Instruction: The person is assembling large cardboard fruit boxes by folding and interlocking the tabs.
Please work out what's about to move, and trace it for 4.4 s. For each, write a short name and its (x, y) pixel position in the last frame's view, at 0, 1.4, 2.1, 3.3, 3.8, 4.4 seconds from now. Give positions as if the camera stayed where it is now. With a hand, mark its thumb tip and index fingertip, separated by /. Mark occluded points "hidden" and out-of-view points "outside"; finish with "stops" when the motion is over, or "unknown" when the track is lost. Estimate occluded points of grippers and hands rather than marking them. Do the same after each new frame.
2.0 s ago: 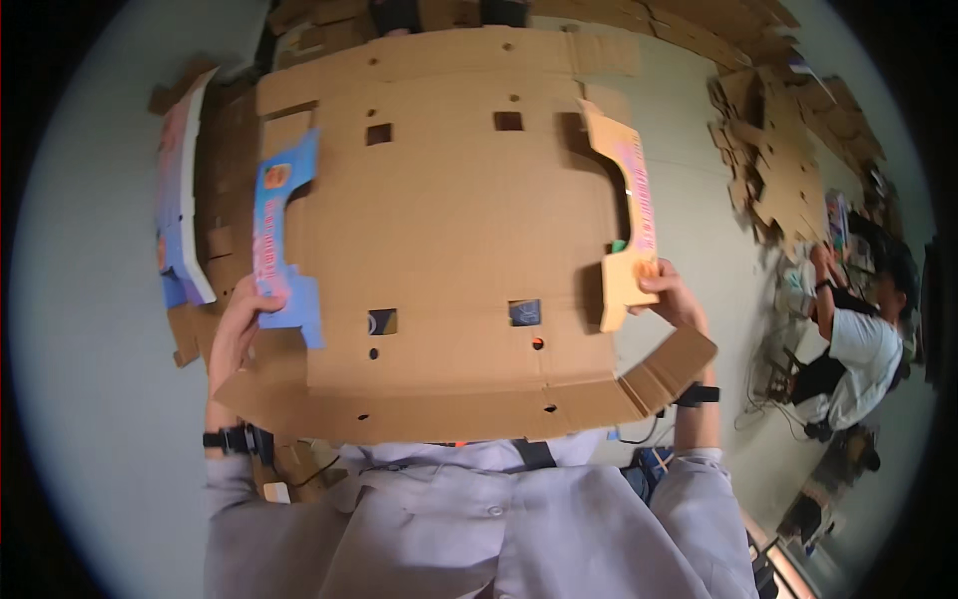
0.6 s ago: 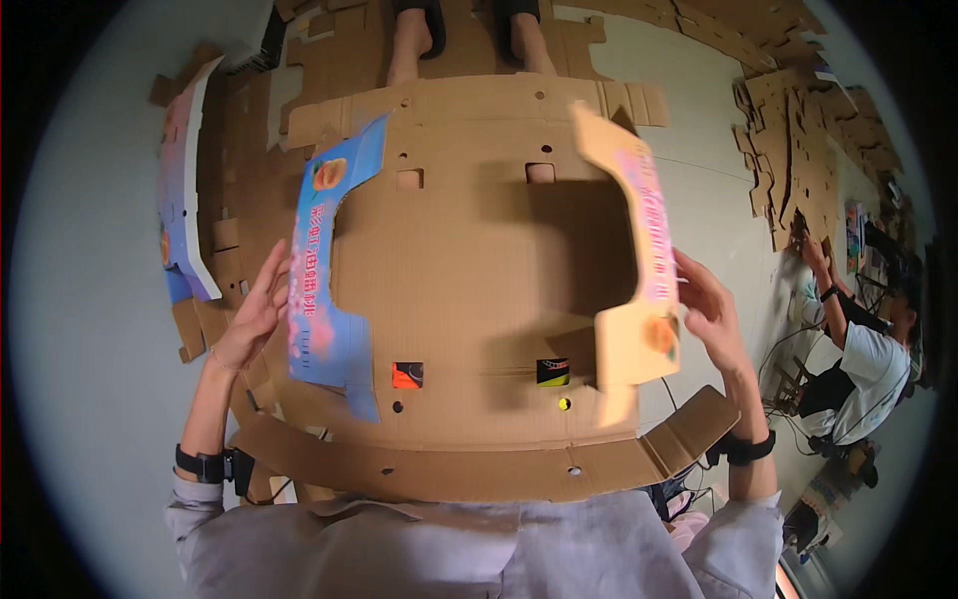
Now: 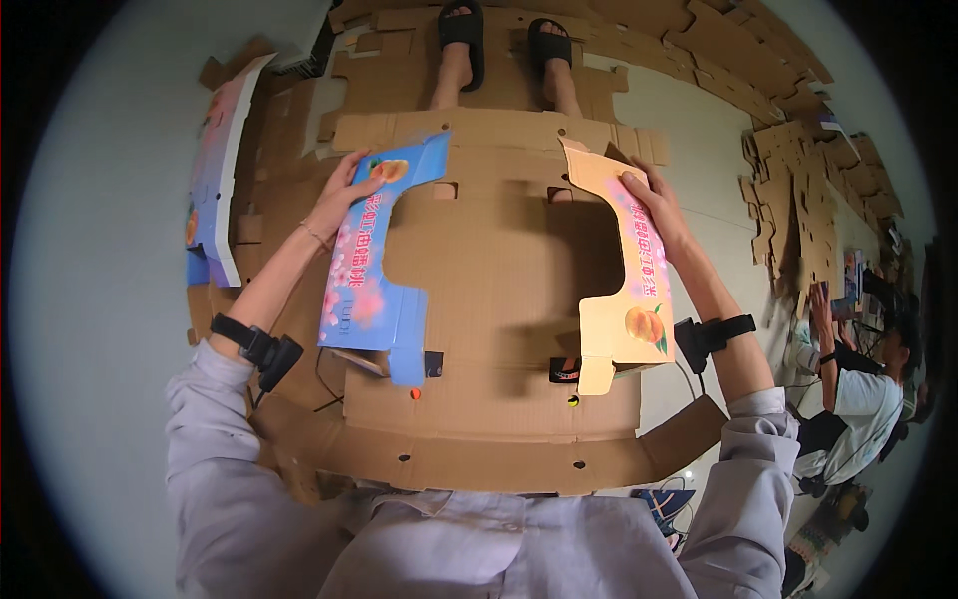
peach-print cardboard fruit box blank: (498, 285) (498, 361) (490, 358) (475, 337) (497, 338) (492, 340)
left hand: (376, 166)/(374, 157) (459, 221)/(431, 238) (476, 233)/(456, 224) (386, 161)/(403, 128) (450, 269)/(455, 226) (459, 276)/(461, 235)
right hand: (627, 172)/(627, 168) (575, 215)/(591, 237) (552, 236)/(567, 238) (553, 277)/(558, 232) (580, 259)/(583, 223) (648, 217)/(615, 217)

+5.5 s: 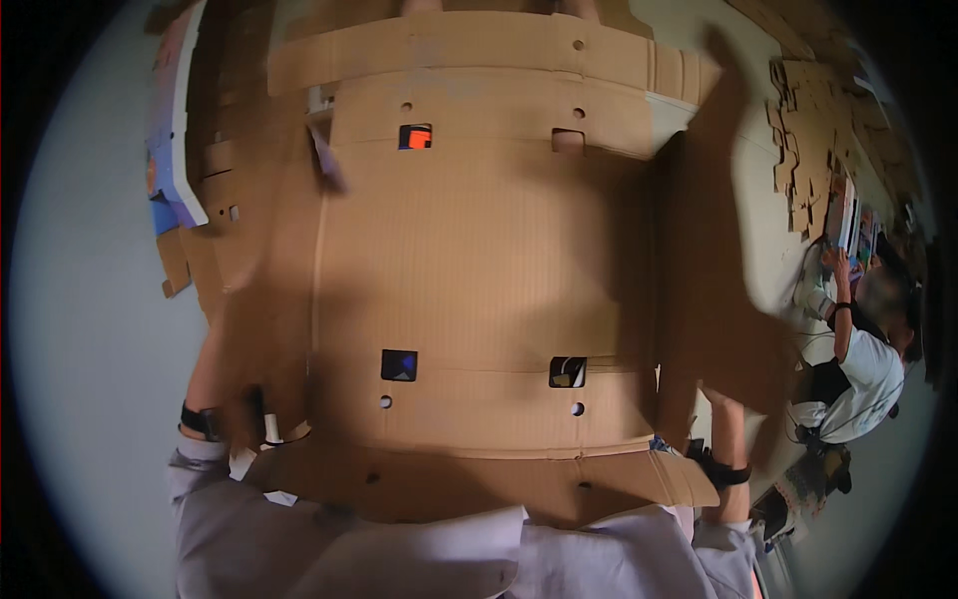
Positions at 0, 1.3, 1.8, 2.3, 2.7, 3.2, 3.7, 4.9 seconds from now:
peach-print cardboard fruit box blank: (485, 252) (538, 50) (803, 91) (762, 178) stops
left hand: (264, 236)/(276, 209) (192, 94)/(197, 30) unknown
right hand: (691, 334)/(685, 304) (647, 325)/(625, 305) (749, 319)/(757, 294) (628, 238)/(618, 227) (585, 277)/(577, 272) (587, 241)/(579, 240) (579, 182)/(580, 184) unknown

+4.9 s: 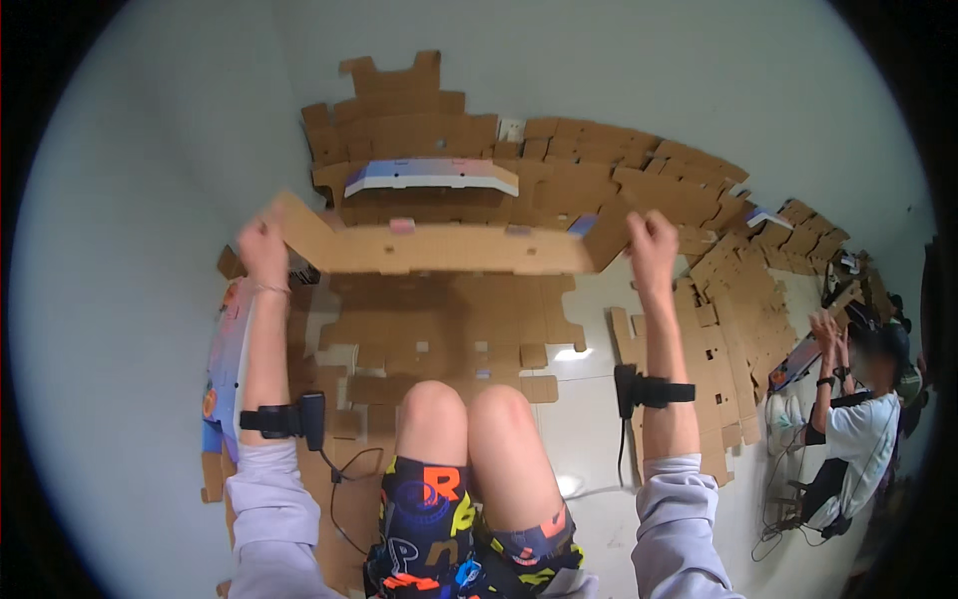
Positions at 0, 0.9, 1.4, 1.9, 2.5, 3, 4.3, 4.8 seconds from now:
peach-print cardboard fruit box blank: (457, 252) (489, 412) (486, 369) (468, 367) (463, 401) (457, 389) (460, 360) (456, 505)
left hand: (275, 214)/(274, 223) (338, 572)/(308, 530) (382, 466)/(345, 447) (406, 490)/(425, 454) (438, 464)/(408, 454) (457, 474)/(472, 439) (432, 401)/(460, 379) (438, 576)/(464, 555)
right hand: (636, 222)/(638, 239) (677, 527)/(656, 499) (606, 467)/(631, 452) (562, 484)/(568, 445) (498, 469)/(527, 462) (496, 419)/(505, 416) (524, 412)/(504, 376) (613, 473)/(601, 455)

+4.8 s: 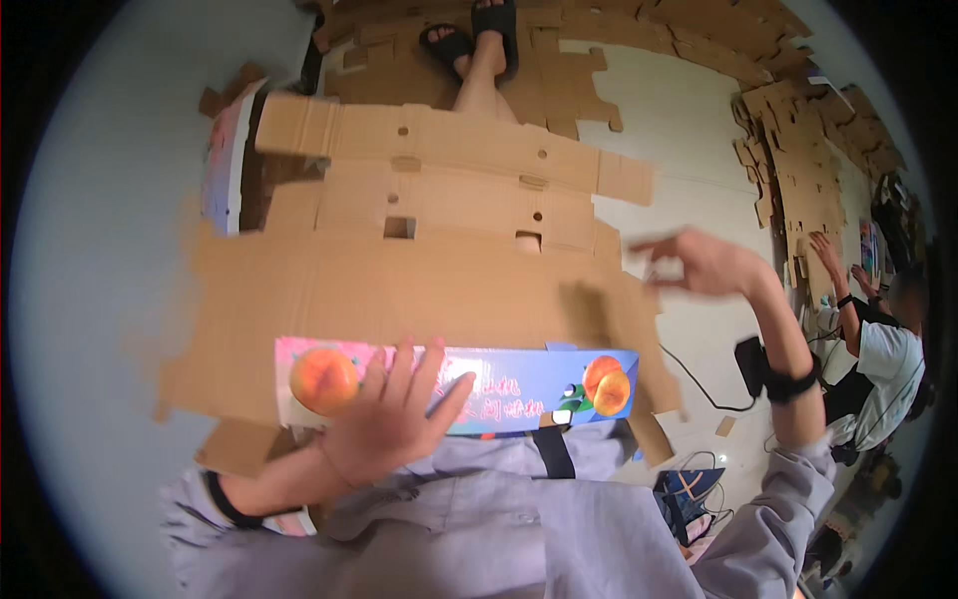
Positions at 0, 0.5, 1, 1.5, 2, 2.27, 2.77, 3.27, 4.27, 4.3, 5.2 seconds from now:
peach-print cardboard fruit box blank: (457, 307) (468, 313) (467, 308) (477, 309) (493, 298) (484, 288) (478, 289) (483, 313) (481, 303) (480, 301) (474, 241)
left hand: (434, 408)/(465, 377) (299, 400)/(311, 354) (240, 161)/(261, 165) (356, 161)/(351, 139) (413, 234)/(404, 208) (414, 215)/(416, 160) (411, 220)/(420, 188) (432, 321)/(449, 264) (240, 396)/(243, 380) (245, 411)/(251, 389) (385, 247)/(401, 273)
right hand: (659, 283)/(645, 257) (634, 134)/(623, 131) (576, 112)/(575, 109) (579, 131)/(586, 116) (568, 209)/(565, 167) (567, 207)/(551, 156) (571, 222)/(560, 202) (532, 303)/(526, 246) (711, 379)/(704, 383) (705, 386)/(697, 389) (543, 459)/(561, 396)

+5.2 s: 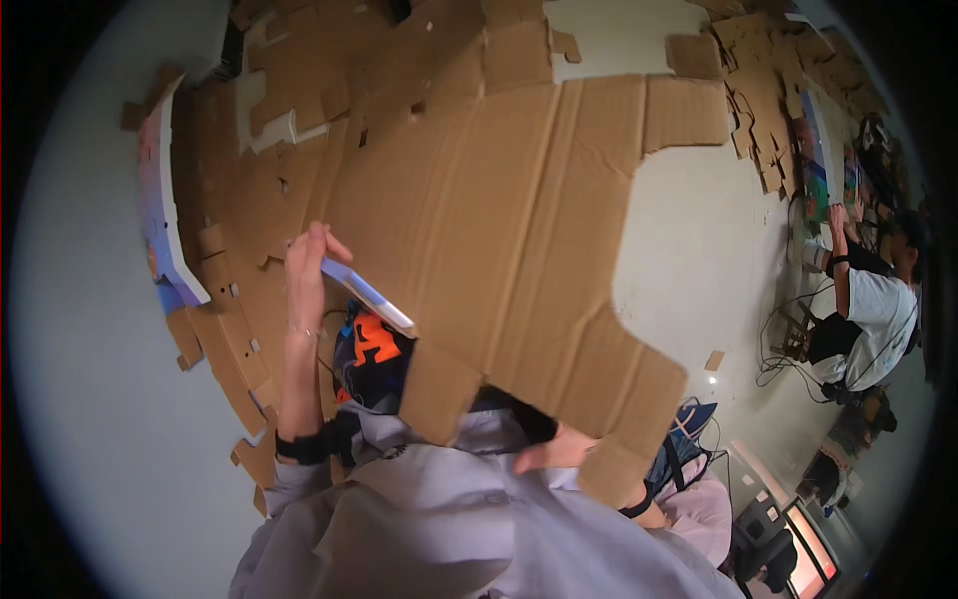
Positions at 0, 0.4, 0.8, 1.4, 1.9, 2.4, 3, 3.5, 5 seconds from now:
peach-print cardboard fruit box blank: (412, 210) (432, 191) (442, 191) (450, 185) (455, 147) (458, 137) (447, 198) (434, 168) (427, 167)
left hand: (318, 231)/(343, 252) (374, 459)/(394, 429) (292, 353)/(300, 328) (249, 280)/(258, 256) (234, 247)/(233, 231) (247, 243)/(246, 227) (257, 295)/(269, 287) (276, 322)/(268, 293) (258, 261)/(256, 242)
right hand: (518, 447)/(531, 377) (687, 256)/(685, 244) (694, 281)/(679, 275) (684, 301)/(663, 287) (705, 255)/(672, 221) (666, 201)/(671, 193) (665, 255)/(666, 248) (658, 233)/(661, 192) (648, 223)/(634, 176)

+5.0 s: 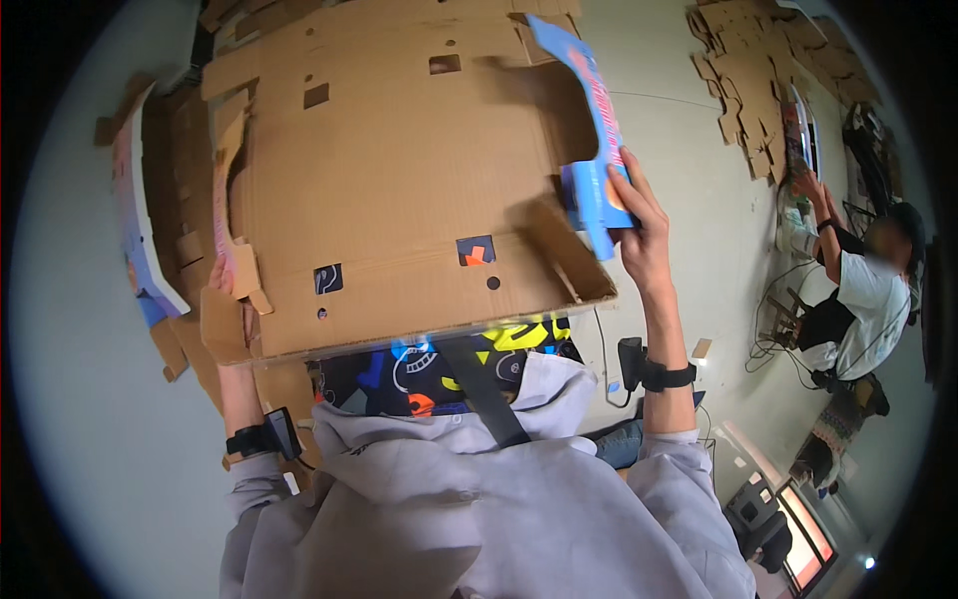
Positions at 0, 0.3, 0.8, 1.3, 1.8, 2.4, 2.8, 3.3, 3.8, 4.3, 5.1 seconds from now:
peach-print cardboard fruit box blank: (392, 168) (394, 163) (393, 164) (416, 260) (416, 243) (414, 238) (421, 253) (444, 299) (437, 297) stops
left hand: (231, 272)/(229, 251) (224, 274)/(224, 252) (224, 267)/(225, 246) (242, 383)/(234, 347) (177, 277)/(199, 246) (214, 162)/(248, 159) (227, 165)/(255, 169) (342, 190)/(321, 223) (355, 188)/(342, 203) (366, 190)/(349, 200) (404, 251)/(428, 204)
right hand: (629, 218)/(614, 169) (622, 210)/(618, 155) (597, 200)/(597, 179) (654, 300)/(644, 271) (679, 211)/(657, 204) (568, 81)/(563, 67) (559, 78)/(551, 100) (500, 121)/(533, 151) (473, 146)/(492, 157) (448, 181)/(472, 171) (527, 180)/(533, 181)

